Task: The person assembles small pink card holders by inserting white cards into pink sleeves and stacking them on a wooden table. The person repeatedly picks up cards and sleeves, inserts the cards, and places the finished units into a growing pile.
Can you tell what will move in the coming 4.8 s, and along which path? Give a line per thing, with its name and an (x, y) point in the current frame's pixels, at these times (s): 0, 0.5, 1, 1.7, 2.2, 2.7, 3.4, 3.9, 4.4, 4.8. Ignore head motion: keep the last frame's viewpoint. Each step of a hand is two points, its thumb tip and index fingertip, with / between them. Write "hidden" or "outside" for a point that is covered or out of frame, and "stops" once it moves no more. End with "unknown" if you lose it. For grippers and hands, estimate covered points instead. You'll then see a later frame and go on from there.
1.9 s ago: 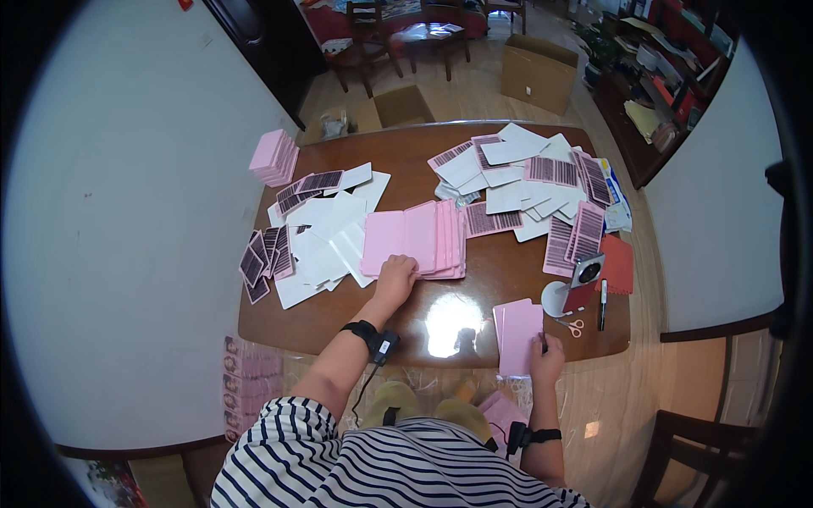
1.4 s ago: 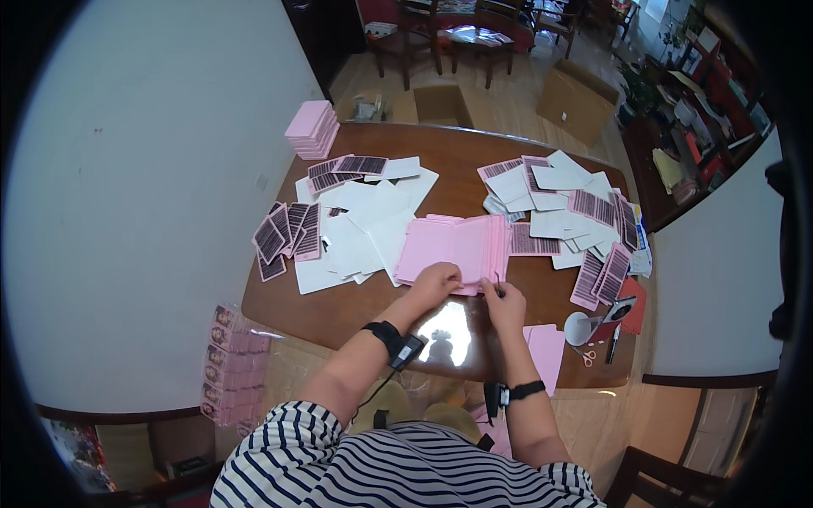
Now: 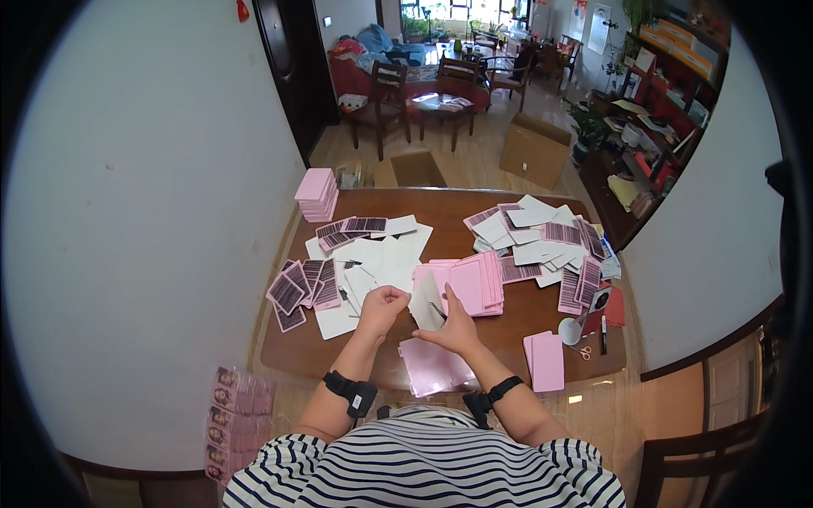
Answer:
pink plastic case: (436, 364) (436, 364) (436, 364) (436, 364) (436, 364) (436, 364) (436, 364) (436, 364) (436, 364) (412, 354)
eyelash card with white back: (428, 304) (475, 326) (485, 354) (468, 392) (369, 422) (326, 452) (377, 391) (457, 384) (494, 354) (476, 363)
black tweezers: (438, 311) (466, 314) (499, 317) (468, 359) (420, 384) (367, 407) (448, 413) (495, 396) (537, 363) (523, 360)
left hand: (410, 296)/(407, 298) (475, 315)/(473, 271) (470, 319)/(487, 298) (448, 366)/(465, 336) (327, 396)/(367, 362) (279, 421)/(327, 391) (397, 396)/(360, 348) (431, 357)/(437, 365) (464, 377)/(471, 388) (405, 393)/(404, 402)
right hand: (417, 335)/(451, 284) (464, 347)/(470, 310) (505, 322)/(504, 326) (474, 366)/(473, 369) (430, 435)/(439, 431) (366, 415)/(376, 415) (438, 422)/(448, 410) (484, 400)/(484, 390) (524, 366)/(524, 371) (508, 364)/(508, 369)

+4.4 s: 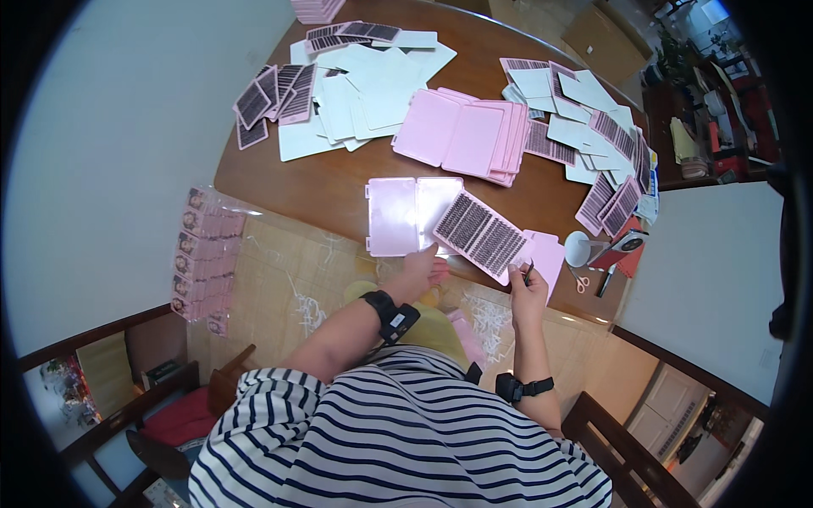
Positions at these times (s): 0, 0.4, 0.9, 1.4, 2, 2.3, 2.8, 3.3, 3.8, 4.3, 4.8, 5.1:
pink plastic case: (415, 216) (377, 203) (340, 198) (333, 197) (324, 196) (321, 195) (323, 195) (325, 194) (335, 196) (368, 194) (381, 184) (385, 265)
eyelash card with white back: (481, 235) (456, 239) (411, 221) (405, 221) (397, 221) (396, 221) (396, 222) (395, 223) (393, 222) (383, 219) stops
eyelash card with white back: (549, 142) (549, 142) (549, 142) (549, 142) (549, 142) (549, 142) (549, 142) (549, 142) (549, 142) (549, 142) (553, 173) (528, 206)
black tweezers: (527, 272) (513, 261) (461, 213) (449, 204) (443, 205) (441, 203) (439, 205) (434, 207) (423, 192) (553, 201) (569, 197) (528, 246)
left hand: (439, 246)/(443, 260) (366, 243)/(363, 253) (370, 257)/(346, 218) unknown
right hand: (512, 267)/(508, 273) (493, 257)/(491, 264) (446, 216)/(449, 220) (434, 210)/(440, 213) (431, 209)/(436, 208) (430, 209)/(435, 206) (430, 209)/(434, 206) (429, 211)/(435, 206) (425, 196)/(425, 188) (541, 189)/(535, 199) (559, 183)/(554, 190) (519, 236)/(520, 241)

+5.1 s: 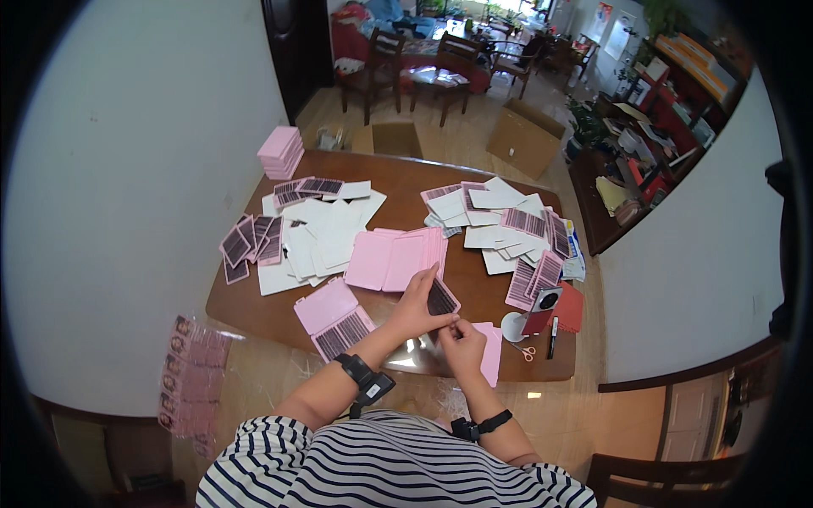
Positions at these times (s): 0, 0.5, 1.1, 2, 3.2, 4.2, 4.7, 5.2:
pink plastic case: (337, 321) (337, 321) (337, 321) (337, 321) (337, 321) (332, 321) (343, 331) (351, 336)
eyelash card with white back: (440, 298) (401, 335) (360, 336) (334, 327) (341, 331) (351, 320) (369, 334) (337, 314)
black tweezers: (455, 330) (426, 298) (379, 309) (374, 297) (379, 298) (390, 331) (423, 330) (381, 304)
left hand: (454, 318)/(434, 263) (384, 288)/(407, 275) (349, 293)/(375, 283) (318, 280)/(357, 274) (321, 284)/(359, 277) (303, 319)/(302, 320) (314, 334)/(308, 320) (304, 336)/(297, 318)
right hand: (444, 324)/(448, 329) (429, 306)/(430, 306) (384, 323)/(386, 326) (377, 304)/(381, 306) (382, 302)/(386, 305) (379, 333)/(383, 327) (410, 333)/(414, 333) (370, 308)/(372, 311)

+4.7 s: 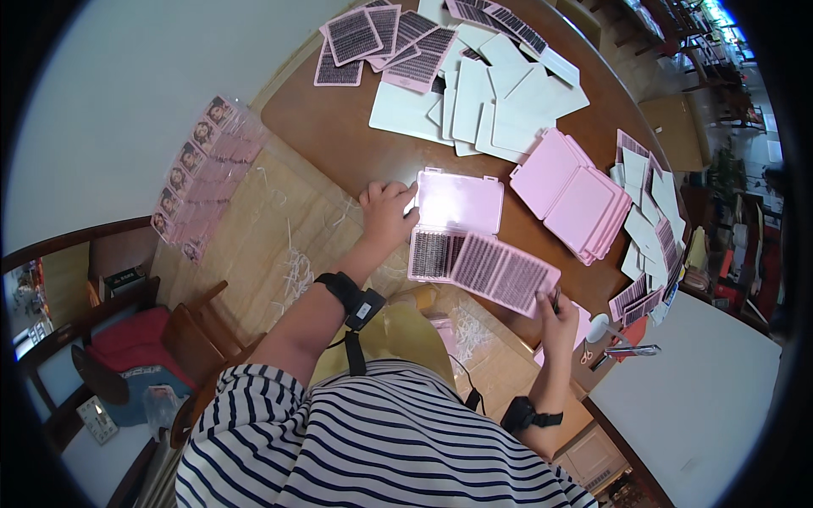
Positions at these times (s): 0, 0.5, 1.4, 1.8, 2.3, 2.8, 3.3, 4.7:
pink plastic case: (456, 227) (457, 235) (456, 237) (456, 237) (455, 234) (454, 230) (466, 304) (540, 316)
eyelash card with white back: (441, 255) (441, 255) (441, 255) (441, 255) (441, 255) (448, 257) (468, 339) hidden
eyelash card with white back: (504, 274) (466, 210) (459, 209) (459, 209) (456, 205) (455, 203) (472, 288) hidden
black tweezers: (554, 301) (518, 224) (511, 223) (507, 224) (502, 209) (495, 282) (522, 324) (546, 358)
left hand: (415, 210)/(416, 188) (404, 211)/(407, 182) (414, 218)/(429, 190) (414, 216)/(430, 183) (414, 215)/(430, 177) (416, 207)/(409, 167) (455, 253)/(483, 267) (543, 326)/(545, 315)
right hand: (539, 294)/(540, 293) (503, 220)/(501, 223) (497, 221)/(498, 223) (497, 220)/(503, 221) (498, 216)/(500, 201) (487, 278)/(491, 280) (508, 322)/(501, 329) (542, 354)/(546, 348)

